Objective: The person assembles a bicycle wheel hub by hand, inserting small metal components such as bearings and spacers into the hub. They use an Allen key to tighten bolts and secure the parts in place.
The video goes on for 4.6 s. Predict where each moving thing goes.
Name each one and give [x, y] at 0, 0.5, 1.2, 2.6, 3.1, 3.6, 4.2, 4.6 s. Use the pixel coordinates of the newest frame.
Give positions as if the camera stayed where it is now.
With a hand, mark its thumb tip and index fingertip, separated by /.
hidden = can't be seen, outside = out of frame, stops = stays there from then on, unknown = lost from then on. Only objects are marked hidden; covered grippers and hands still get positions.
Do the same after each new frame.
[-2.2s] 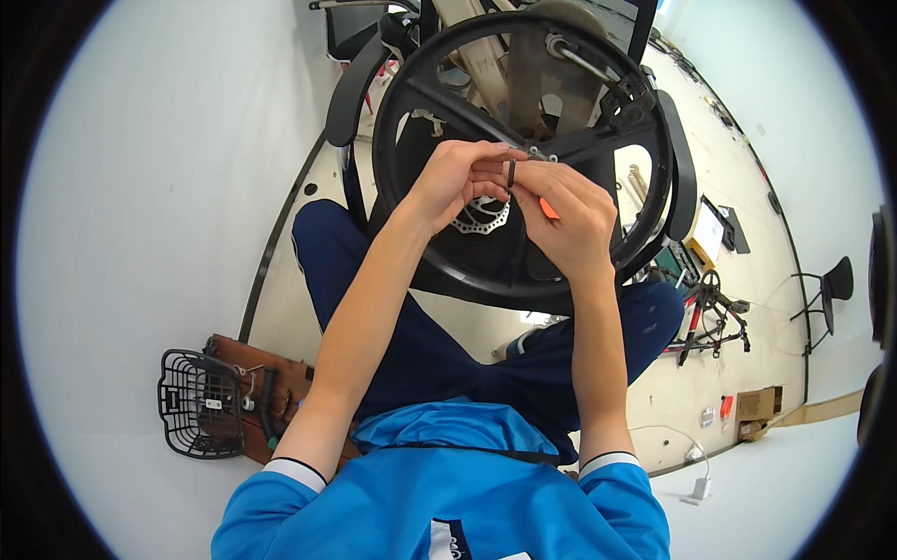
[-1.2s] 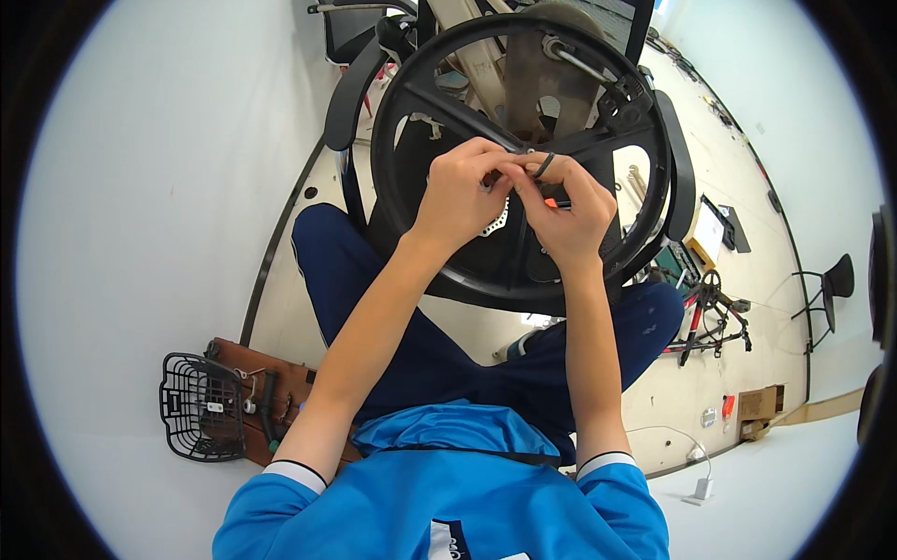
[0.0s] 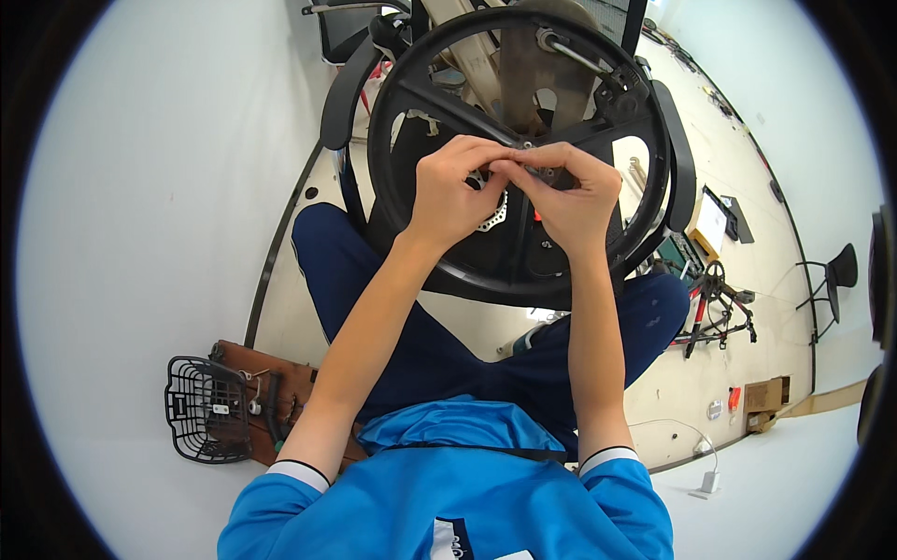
black L-shaped Allen key: [512, 170] [498, 160] [507, 152] hidden hidden hidden hidden hidden
black three-spoke bicycle wheel: [519, 154] [519, 154] [519, 154] [519, 154] [519, 154] [519, 154] [523, 164] [520, 186]
left hand: [501, 170]/[511, 156] [498, 171]/[512, 155] [501, 166]/[508, 148] [500, 171]/[509, 153] [485, 197]/[494, 184] [488, 252]/[497, 255] [491, 276]/[497, 267] [495, 277]/[493, 274]
right hand: [514, 172]/[518, 153] [515, 170]/[504, 149] [508, 161]/[522, 149] [530, 266]/[533, 258] [527, 269]/[511, 247] [532, 275]/[508, 256] [524, 277]/[512, 262] [529, 263]/[530, 255]

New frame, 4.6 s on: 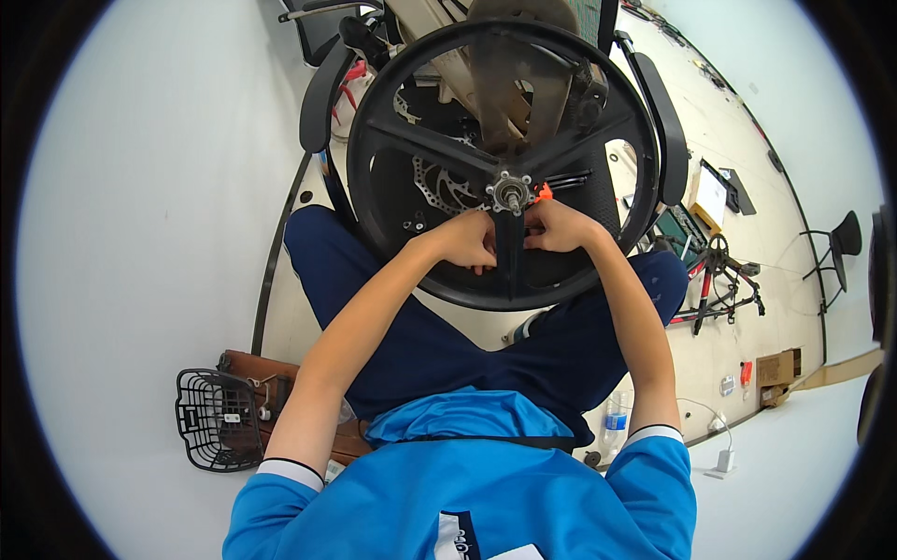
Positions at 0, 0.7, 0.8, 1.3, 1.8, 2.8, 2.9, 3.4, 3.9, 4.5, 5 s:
black L-shaped Allen key: hidden [542, 235] [543, 234] [623, 247] [566, 272] [540, 278] [540, 274] [536, 270] [537, 263] [532, 264] [513, 260]
small dark bolt: hidden hidden hidden [491, 210] [492, 222] [517, 221] stops
left hand: [490, 264]/[489, 261] [479, 243]/[479, 239] [475, 237]/[476, 231] [486, 228]/[490, 218] [484, 224]/[492, 222] [506, 219]/[522, 224] [507, 217]/[522, 221] [504, 212]/[520, 218] [504, 212]/[520, 218] [505, 218]/[525, 219] [504, 220]/[520, 224]
right hand: [525, 247]/[525, 238] [538, 244]/[535, 235] [541, 240]/[540, 231] [636, 229]/[590, 233] [564, 253]/[550, 249] [527, 262]/[531, 252] [527, 260]/[531, 249] [522, 250]/[525, 238] [517, 239]/[529, 239] [516, 232]/[530, 240] [513, 243]/[521, 245]

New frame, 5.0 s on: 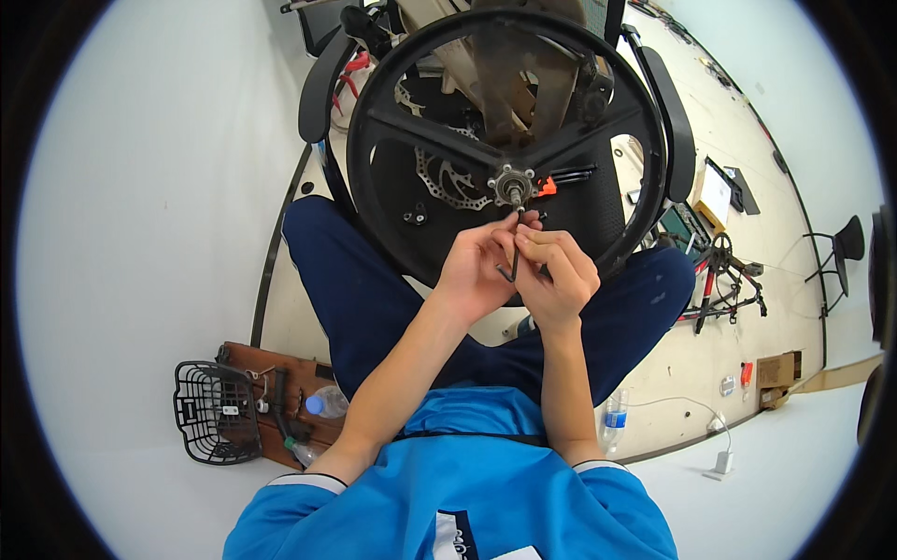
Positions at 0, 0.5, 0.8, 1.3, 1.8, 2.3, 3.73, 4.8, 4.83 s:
black L-shaped Allen key: [516, 253] [510, 251] [517, 264] [517, 268] [528, 267] [527, 255] [625, 277] stops
left hand: [507, 213]/[523, 217] [508, 209]/[519, 215] [512, 213]/[532, 217] [505, 215]/[521, 220] [510, 215]/[524, 217] [507, 213]/[530, 213] [548, 256]/[555, 236] [557, 278]/[559, 270] [552, 281]/[554, 273]
right hand: [517, 236]/[525, 239] [522, 239]/[514, 223] [519, 240]/[517, 231] [521, 250]/[514, 235] [522, 238]/[519, 229] [508, 225]/[531, 240] [606, 262]/[611, 257] [608, 270]/[613, 263] [610, 271]/[615, 265]

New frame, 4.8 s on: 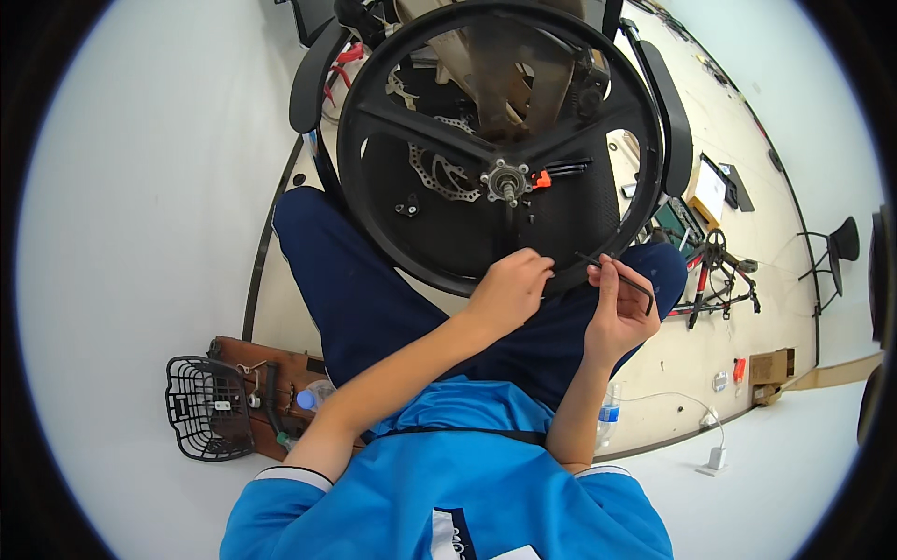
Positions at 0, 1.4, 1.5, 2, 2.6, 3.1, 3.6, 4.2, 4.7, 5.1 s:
black L-shaped Allen key: [622, 277] [542, 239] [543, 237] [526, 247] [512, 256] [508, 255] [511, 250] [492, 236] [478, 241] [479, 253]
left hand: [545, 275]/[547, 267] [482, 203]/[488, 194] [483, 203]/[489, 194] [482, 204]/[489, 196] [488, 206]/[491, 196] [491, 209]/[492, 195] [489, 212]/[496, 196] [492, 217]/[496, 201] stops
right hand: [604, 266]/[609, 259] [515, 229]/[521, 216] [516, 226]/[522, 214] [501, 231]/[510, 220] [495, 231]/[503, 224] [495, 227]/[504, 226] [492, 221]/[504, 218] [497, 226]/[492, 208] [490, 233]/[489, 216] [488, 239]/[484, 226]

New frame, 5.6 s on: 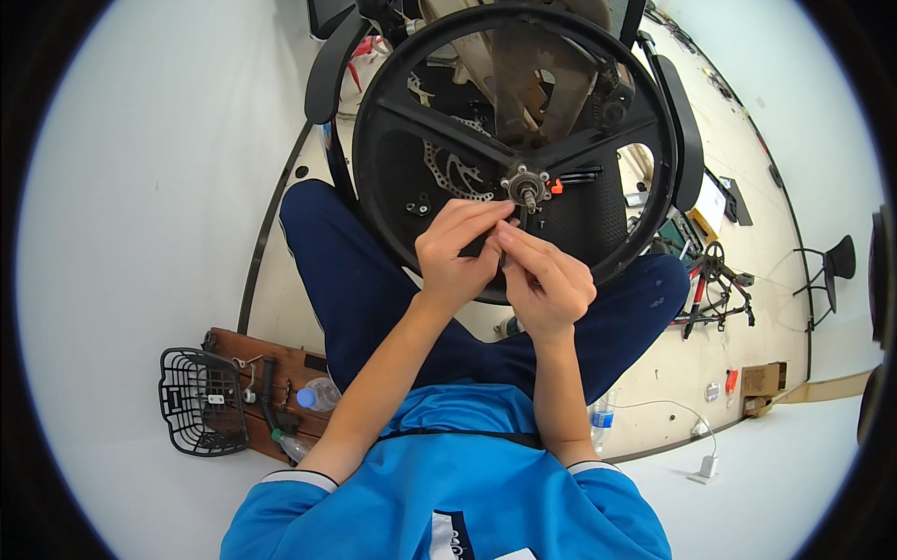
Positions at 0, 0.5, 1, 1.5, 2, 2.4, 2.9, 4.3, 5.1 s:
black L-shaped Allen key: [502, 259] [502, 249] [513, 252] [640, 315] [631, 309] [618, 306] [608, 290] [556, 257] [588, 254]
left hand: [501, 227]/[507, 207] [506, 229]/[507, 208] [510, 224]/[510, 211] [547, 247]/[549, 239] [563, 274]/[567, 267] [537, 211]/[552, 194] [534, 208]/[553, 179] [536, 209]/[551, 188] [540, 209]/[551, 196]
right hand: [506, 243]/[502, 230] [506, 239]/[505, 230] [511, 236]/[519, 234] [623, 305]/[628, 302] [608, 302]/[618, 298] [594, 298]/[605, 292] [582, 277]/[595, 270] [539, 233]/[559, 234] [568, 247]/[593, 251]

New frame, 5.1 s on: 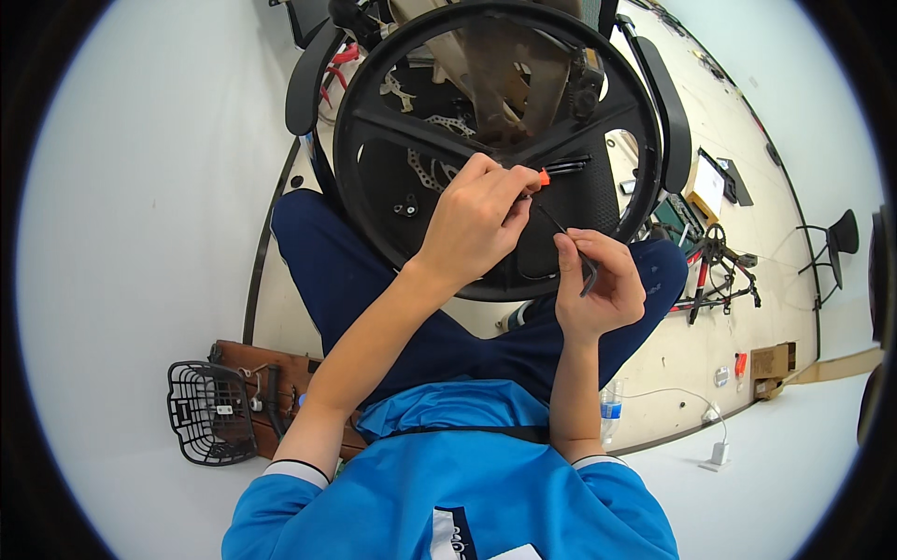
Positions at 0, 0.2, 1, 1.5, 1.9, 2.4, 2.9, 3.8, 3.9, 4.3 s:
black L-shaped Allen key: [573, 244] [568, 242] [563, 233] [565, 234] [567, 232] [559, 243] [554, 235] [552, 246] [549, 244] [557, 243]
left hand: [524, 202]/[532, 187] [526, 199]/[539, 179] [523, 202]/[536, 178] [524, 202]/[539, 169] [521, 201]/[546, 158] [521, 211]/[550, 156] [521, 210]/[543, 174] [522, 211]/[537, 191] stops
right hand: [553, 239]/[578, 240] [548, 241]/[574, 241] [549, 233]/[572, 230] [551, 234]/[573, 232] [551, 229]/[574, 227] [537, 220]/[557, 219] [537, 216]/[560, 220] [533, 220]/[548, 222] [531, 220]/[549, 224] [537, 223]/[542, 210]

